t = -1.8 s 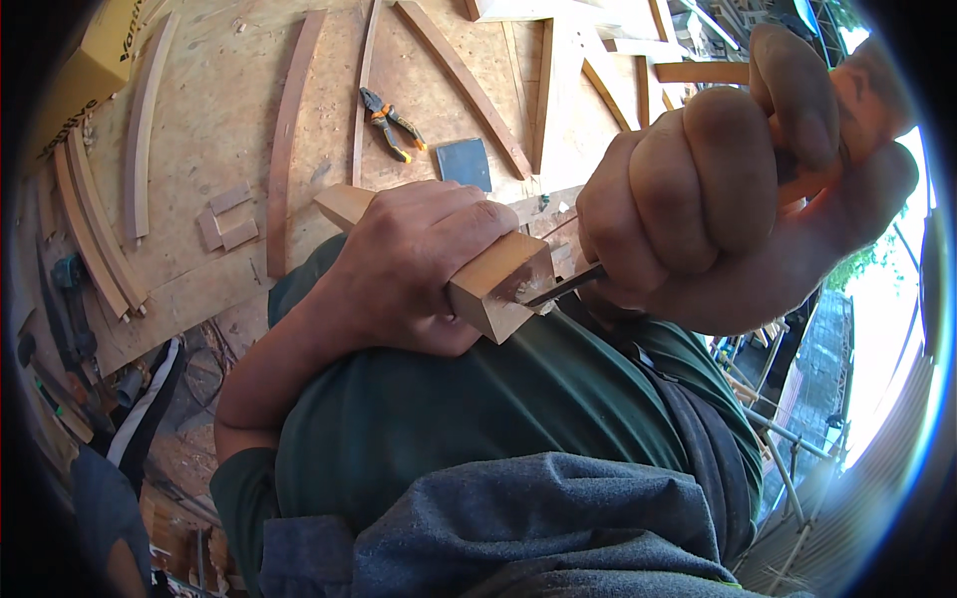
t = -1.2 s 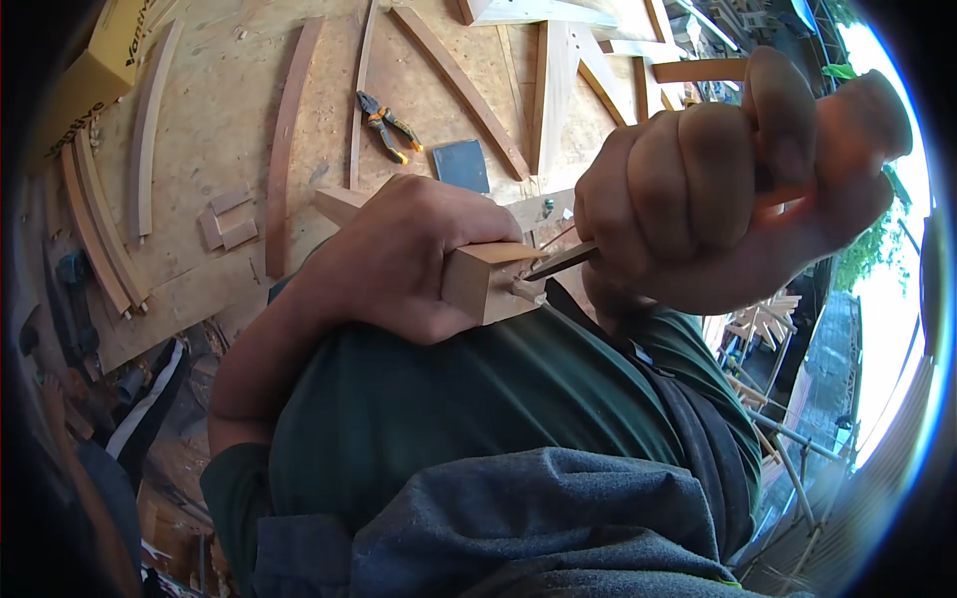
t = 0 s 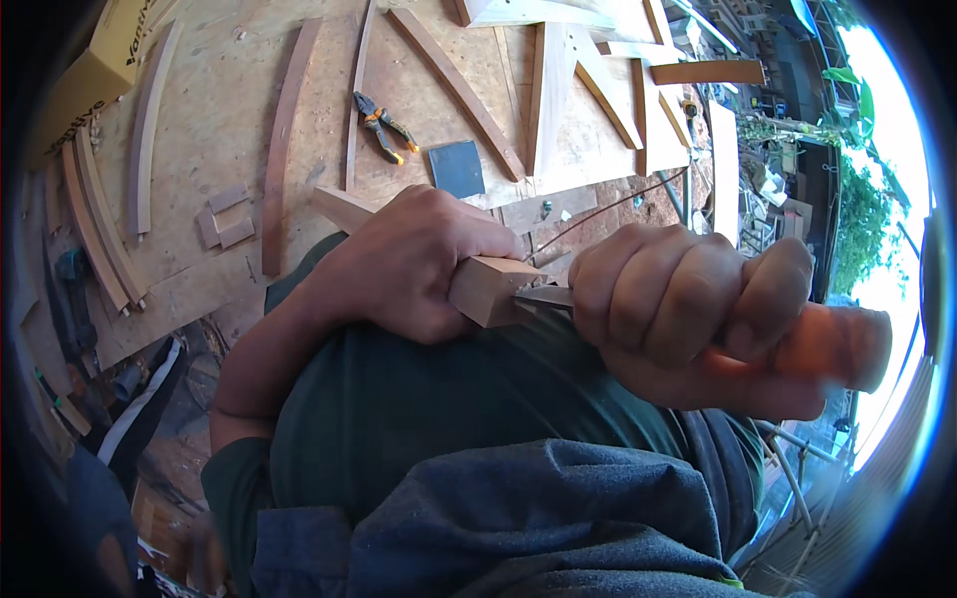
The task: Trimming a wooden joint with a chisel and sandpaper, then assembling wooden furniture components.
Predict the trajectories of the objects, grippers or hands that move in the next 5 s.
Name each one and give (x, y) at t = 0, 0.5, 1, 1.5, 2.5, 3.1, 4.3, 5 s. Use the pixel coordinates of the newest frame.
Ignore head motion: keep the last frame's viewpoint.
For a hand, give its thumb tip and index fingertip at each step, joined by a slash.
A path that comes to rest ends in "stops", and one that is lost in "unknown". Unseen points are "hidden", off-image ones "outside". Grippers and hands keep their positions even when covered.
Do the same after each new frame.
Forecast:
orange-handled chisel: (718, 329) (728, 295) (718, 278) (738, 253) (731, 286) (722, 196) (704, 204) (720, 271)
curved wooden rail with dowel ends: (441, 265) (435, 271) (431, 268) (434, 265) (432, 262) (389, 263) (406, 259) (415, 247)
left hand: (485, 316)/(504, 284) (475, 316)/(498, 268) (462, 315)/(491, 270) (470, 310)/(488, 270) (470, 314)/(483, 267) (445, 304)/(446, 243) (465, 286)/(465, 231) (453, 293)/(475, 249)
right hand: (785, 445)/(752, 371) (840, 364)/(814, 342) (820, 398)/(722, 331) (855, 270)/(797, 249) (842, 352)/(794, 309) (847, 187)/(799, 109) (847, 186)/(786, 178) (907, 331)/(780, 285)

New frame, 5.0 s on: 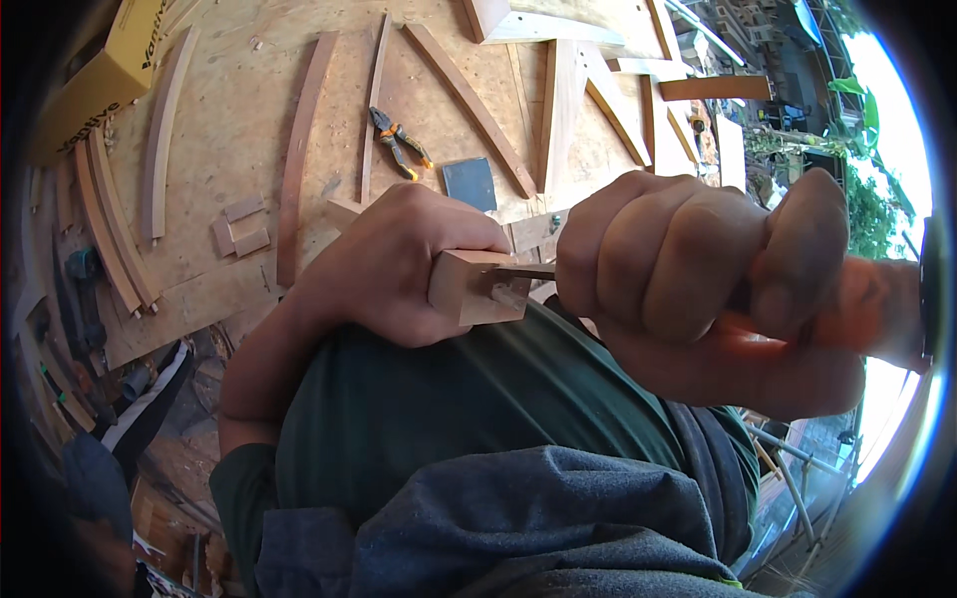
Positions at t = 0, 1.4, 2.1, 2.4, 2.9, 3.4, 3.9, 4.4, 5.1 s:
orange-handled chisel: (725, 302) (763, 212) (754, 191) (750, 185) (773, 161) (760, 134) (725, 200) (723, 242) (722, 257)
curved wooden rail with dowel ends: (437, 265) (444, 250) (442, 246) (441, 245) (442, 239) (428, 246) (418, 253) stops
left hand: (472, 310)/(495, 268) (464, 299)/(501, 259) (462, 293)/(505, 251) (461, 295)/(506, 251) (461, 291)/(507, 248) (449, 286)/(481, 240) (480, 280)/(462, 232) (488, 274)/(461, 235) (485, 284)/(467, 239)
right hand: (890, 352)/(775, 316) (901, 217)/(802, 206) (885, 139)/(818, 163) (886, 156)/(812, 187) (879, 210)/(880, 126) unknown

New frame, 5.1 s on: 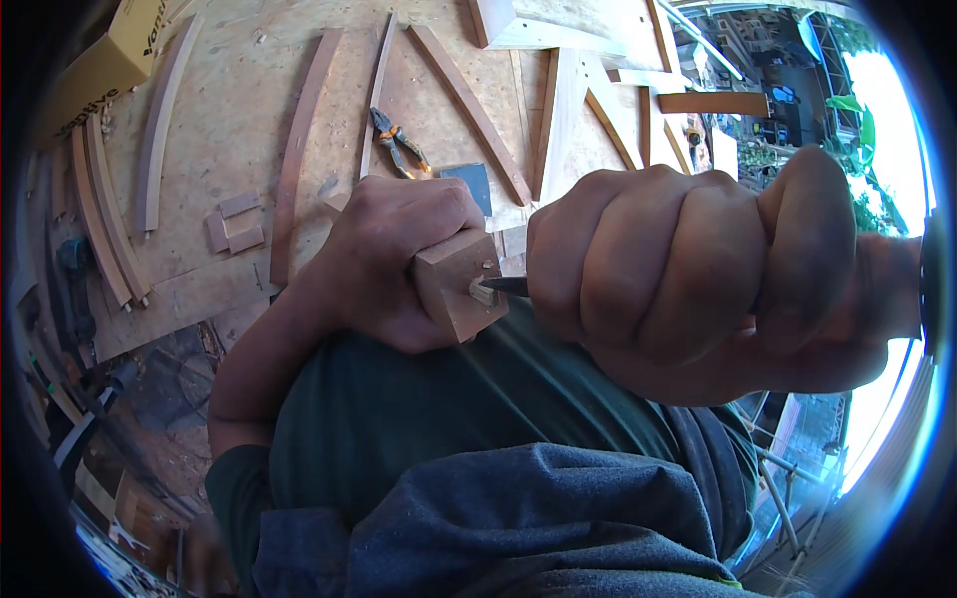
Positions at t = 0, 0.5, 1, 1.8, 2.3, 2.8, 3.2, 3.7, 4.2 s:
orange-handled chisel: (725, 287) (706, 364) (712, 322) (719, 340) (699, 392) (713, 354) (712, 171) (499, 312) (771, 144)
curved wooden rail with dowel ends: (426, 262) (435, 278) (432, 285) (433, 279) (440, 281) (429, 281) (417, 279) (416, 261) (407, 242)
left hand: (486, 295)/(470, 250) (491, 323)/(484, 270) (488, 334)/(479, 276) (491, 329)/(483, 276) (492, 332)/(488, 279) (488, 324)/(476, 276) (460, 322)/(453, 273) (464, 292)/(478, 250) (447, 289)/(420, 213)
right hand: (899, 290)/(807, 289) (797, 446)/(703, 397) (845, 305)/(732, 356) (853, 353)/(749, 379) (813, 449)/(707, 426) (803, 436)/(736, 380) (611, 289)/(604, 171) (494, 306)/(453, 248) (842, 138)/(720, 102)

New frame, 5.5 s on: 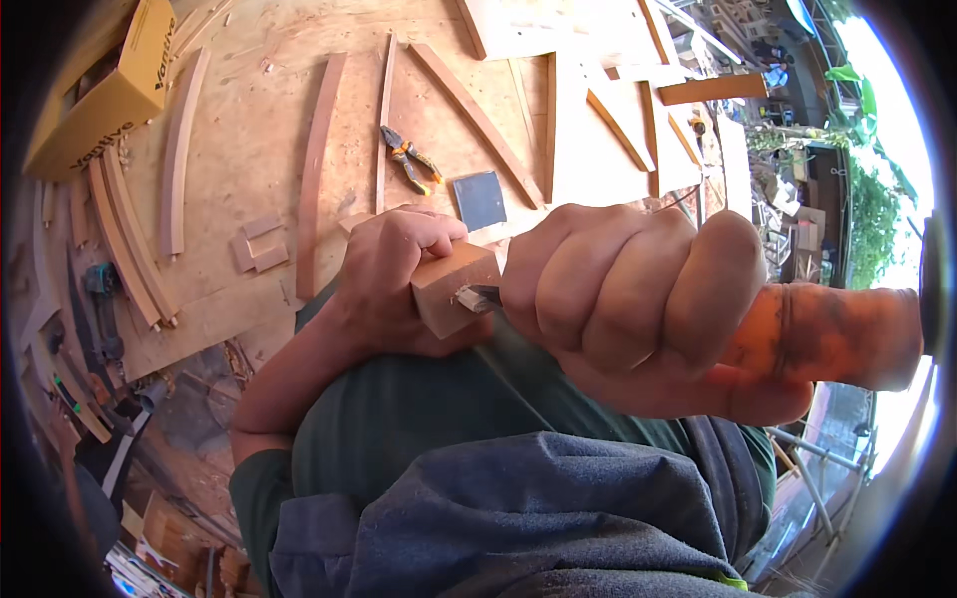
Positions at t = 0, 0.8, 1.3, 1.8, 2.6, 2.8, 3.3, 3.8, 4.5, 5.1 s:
orange-handled chisel: (703, 326) (679, 187) (562, 169) (462, 106) (439, 95) (382, 170) (363, 193) stops
curved wooden rail with dowel ends: (428, 274) (414, 290) (400, 278) (360, 257) (385, 227) (344, 245) (289, 260) (534, 172) (661, 164) (632, 16)
left hand: (491, 300)/(443, 244) (479, 309)/(424, 265) (468, 285)/(397, 241) (419, 220)/(353, 236) (387, 275)/(350, 221) (274, 313)/(278, 257) (24, 280)/(41, 228) (379, 71)/(420, 57) (513, 83)/(531, 80) (510, 53)/(493, 21)
right hand: (798, 437)/(689, 359) (799, 192)/(708, 205) (703, 139)/(599, 160) (600, 63)/(516, 91) (441, 75)/(430, 94) (379, 176)/(377, 170) (395, 206)/(369, 248) (592, 257)/(619, 227) (731, 225)/(744, 190) (700, 14)/(685, 4)

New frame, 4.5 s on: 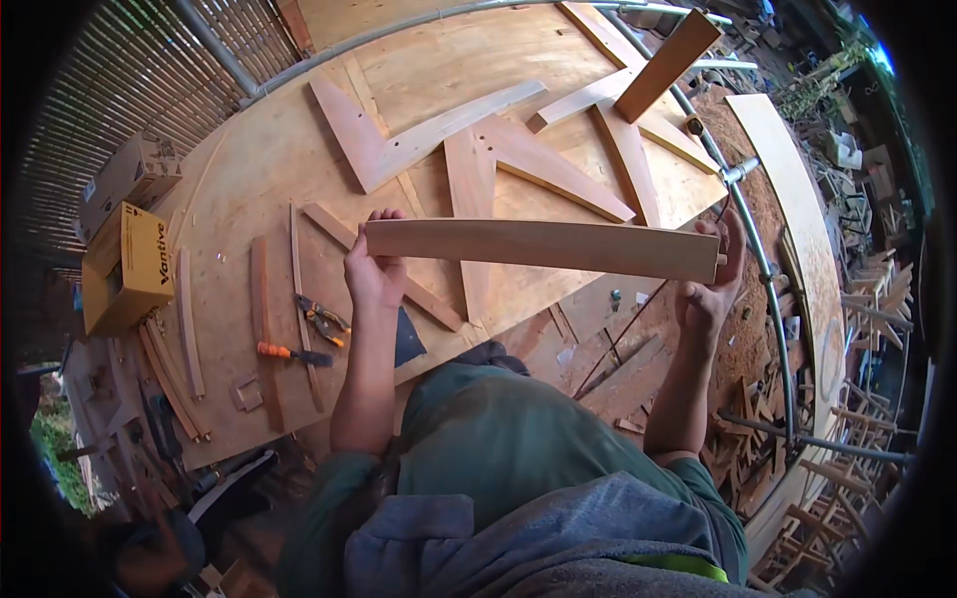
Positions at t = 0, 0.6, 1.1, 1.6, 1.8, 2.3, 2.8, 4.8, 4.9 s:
curved wooden rail with dowel ends: (541, 244) (457, 63) (450, 65) (428, 46) (435, 55) (444, 57) (416, 64) (401, 114) (401, 112)
left hand: (359, 225)/(378, 210) (395, 170)/(366, 147) (420, 157)/(402, 137) (424, 154)/(406, 137) (427, 152)/(409, 143) (426, 148)/(407, 137) (416, 155)/(402, 142) (396, 165)/(390, 154) (395, 164)/(389, 153)
right hand: (682, 292)/(715, 210) outside outside outside outside outside outside (404, 167)/(403, 155) (405, 167)/(403, 154)

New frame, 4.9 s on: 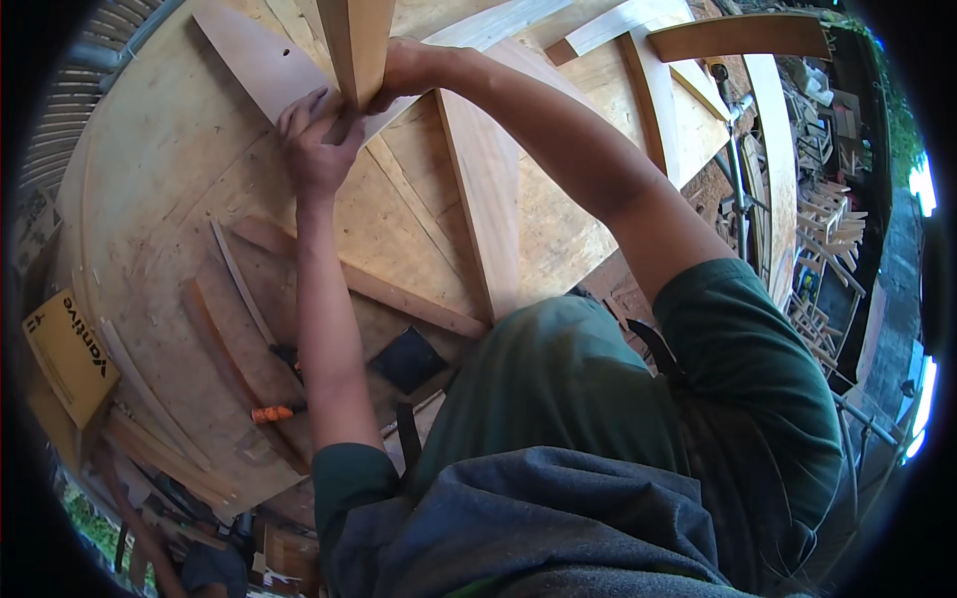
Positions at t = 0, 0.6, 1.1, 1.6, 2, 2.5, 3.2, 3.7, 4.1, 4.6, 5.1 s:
curved wooden rail with dowel ends: (356, 30) outside outside outside outside (520, 96) (723, 227) (831, 142) outside outside outside
left hand: (356, 117)/(344, 101) (343, 115)/(336, 101) (338, 117)/(331, 102) (336, 111)/(330, 99) (344, 129)/(301, 89) (557, 258)/(538, 237) (677, 302)/(683, 258) (695, 225)/(685, 177) (674, 195)/(660, 171) (672, 175)/(655, 155) (691, 151)/(677, 126)
right hand: (369, 115)/(361, 91) (368, 113)/(354, 88) (367, 120)/(355, 94) (366, 116)/(352, 93) (349, 144)/(322, 113) (520, 296)/(485, 253) (724, 236)/(729, 222) (808, 127)/(806, 114) outside outside outside

